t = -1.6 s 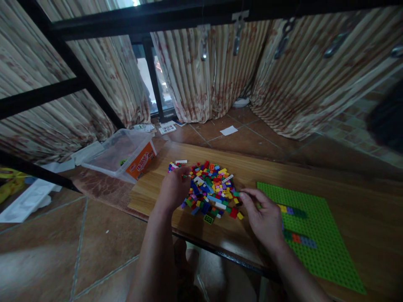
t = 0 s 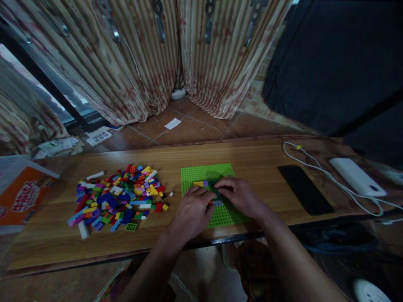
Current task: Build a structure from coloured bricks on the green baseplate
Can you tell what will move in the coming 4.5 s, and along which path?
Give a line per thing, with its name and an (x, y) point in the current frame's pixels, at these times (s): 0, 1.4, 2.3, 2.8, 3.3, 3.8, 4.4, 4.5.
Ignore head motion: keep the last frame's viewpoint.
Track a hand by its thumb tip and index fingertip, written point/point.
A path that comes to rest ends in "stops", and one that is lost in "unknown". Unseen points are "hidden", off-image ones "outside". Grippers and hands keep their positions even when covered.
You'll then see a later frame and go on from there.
left hand: (213, 205)/(219, 200) (204, 195)/(210, 187) (191, 187)/(196, 181) (192, 188)/(196, 181) (190, 188)/(195, 181) (188, 186)/(195, 180) (202, 185)/(206, 178) (199, 184)/(205, 176)
right hand: (220, 189)/(213, 190) (219, 189)/(217, 185) (221, 185)/(217, 185) (220, 185)/(217, 185) (221, 184)/(218, 184) (220, 184)/(217, 181) stops

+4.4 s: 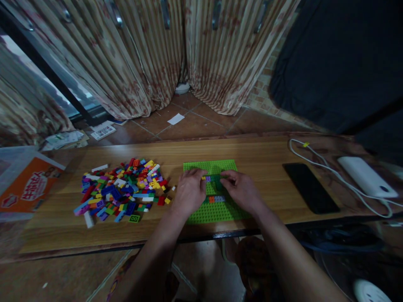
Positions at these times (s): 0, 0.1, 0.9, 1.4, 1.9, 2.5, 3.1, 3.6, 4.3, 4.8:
dark green brick: (219, 183) (219, 182) (219, 182) (220, 188) (220, 191) stops
left hand: (204, 181)/(209, 174) (202, 179)/(207, 172) (199, 179)/(202, 171) (204, 184)/(208, 175) (214, 193)/(219, 191) (220, 200)/(222, 200) (218, 202)/(222, 204) (217, 197)/(219, 195) (96, 165)/(106, 164) (52, 182)/(70, 174)
right hand: (222, 180)/(219, 177) (223, 180)/(220, 177) (218, 185)/(218, 176) (223, 183)/(223, 177) (221, 186)/(224, 191) (220, 188)/(225, 193) (220, 188)/(225, 193) (228, 169)/(234, 181) (173, 199)/(170, 202) (157, 191)/(154, 192)

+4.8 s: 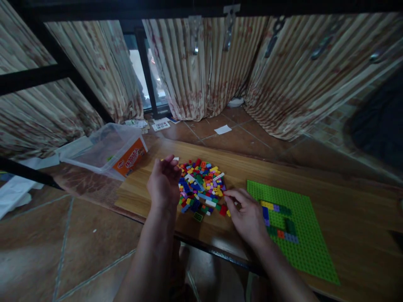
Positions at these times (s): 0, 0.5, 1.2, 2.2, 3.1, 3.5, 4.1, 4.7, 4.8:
small purple brick: hidden hidden hidden hidden (212, 177) (324, 187) (305, 205) (232, 199) (228, 200)
left hand: (158, 159)/(172, 158) (149, 163)/(161, 158) (141, 162)/(150, 159) (141, 162)/(145, 159) (164, 159)/(166, 156) (255, 190)/(254, 190) (279, 202)/(285, 202) (226, 169)/(229, 166) (221, 168)/(223, 165)
right hand: (227, 197)/(222, 196) (219, 186)/(215, 181) (216, 196)/(208, 197) (168, 195)/(168, 190) (216, 178)/(209, 172) (325, 189)/(321, 184) (311, 206)/(302, 200) (236, 202)/(231, 198) (230, 202)/(225, 199)

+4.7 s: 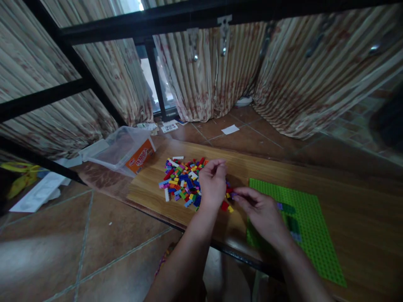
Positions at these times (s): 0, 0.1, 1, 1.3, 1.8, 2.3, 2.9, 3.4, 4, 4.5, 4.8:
small purple brick: (232, 195) (229, 196) (222, 199) (222, 199) (222, 199) hidden hidden hidden hidden hidden hidden
small orange brick: hidden hidden hidden hidden hidden (237, 195) (246, 190) (241, 183) (238, 182) (276, 199) (302, 210)
left hand: (226, 166)/(229, 163) (221, 165)/(223, 162) (171, 187)/(175, 184) (171, 188)/(176, 187) (186, 185)/(185, 184) (243, 202)/(239, 192) (254, 196)/(250, 194) (247, 187)/(244, 182) (244, 185)/(242, 180) (278, 201)/(275, 195) (278, 207)/(282, 204)
right hand: (235, 197)/(231, 194) (230, 198)/(226, 195) (230, 195)/(225, 194) (230, 195)/(225, 195) (232, 195)/(227, 193) (241, 198)/(239, 192) (251, 194)/(248, 192) (246, 196)/(244, 194) (246, 199)/(239, 196) (283, 205)/(277, 199) (305, 214)/(299, 210)

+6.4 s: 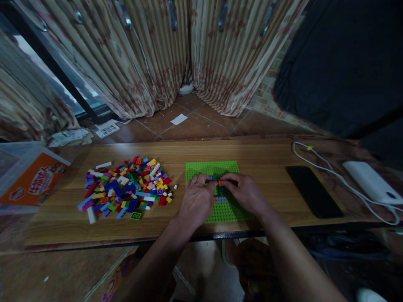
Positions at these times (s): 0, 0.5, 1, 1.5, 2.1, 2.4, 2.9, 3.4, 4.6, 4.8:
left hand: (211, 191)/(218, 185) (212, 190)/(218, 187) (211, 189)/(217, 185) (201, 179)/(205, 170) (194, 177)/(198, 170) (197, 179)/(200, 173) (199, 182)/(204, 178) (193, 179)/(199, 173) (179, 174)/(183, 168) (176, 172)/(180, 168)
right hand: (223, 182)/(219, 182) (222, 180)/(220, 184) (223, 179)/(222, 183) (228, 176)/(223, 176) (223, 181)/(220, 178) (222, 181)/(220, 178) (221, 182)/(220, 179) (231, 173)/(227, 170) (194, 193)/(199, 173) (192, 198)/(195, 177)

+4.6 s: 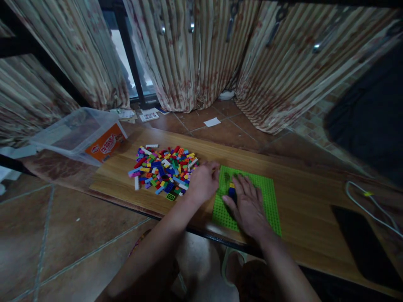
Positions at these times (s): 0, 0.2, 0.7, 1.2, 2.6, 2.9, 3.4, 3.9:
left hand: (217, 172)/(221, 168) (215, 170)/(219, 167) (189, 153)/(194, 150) (194, 156)/(199, 153) (229, 186)/(233, 179) (230, 188)/(233, 181) stops
right hand: (226, 195)/(234, 178) (221, 198)/(228, 180) (221, 202)/(233, 181) (222, 205)/(232, 182) (256, 190)/(257, 190) (253, 194)/(252, 192) stops

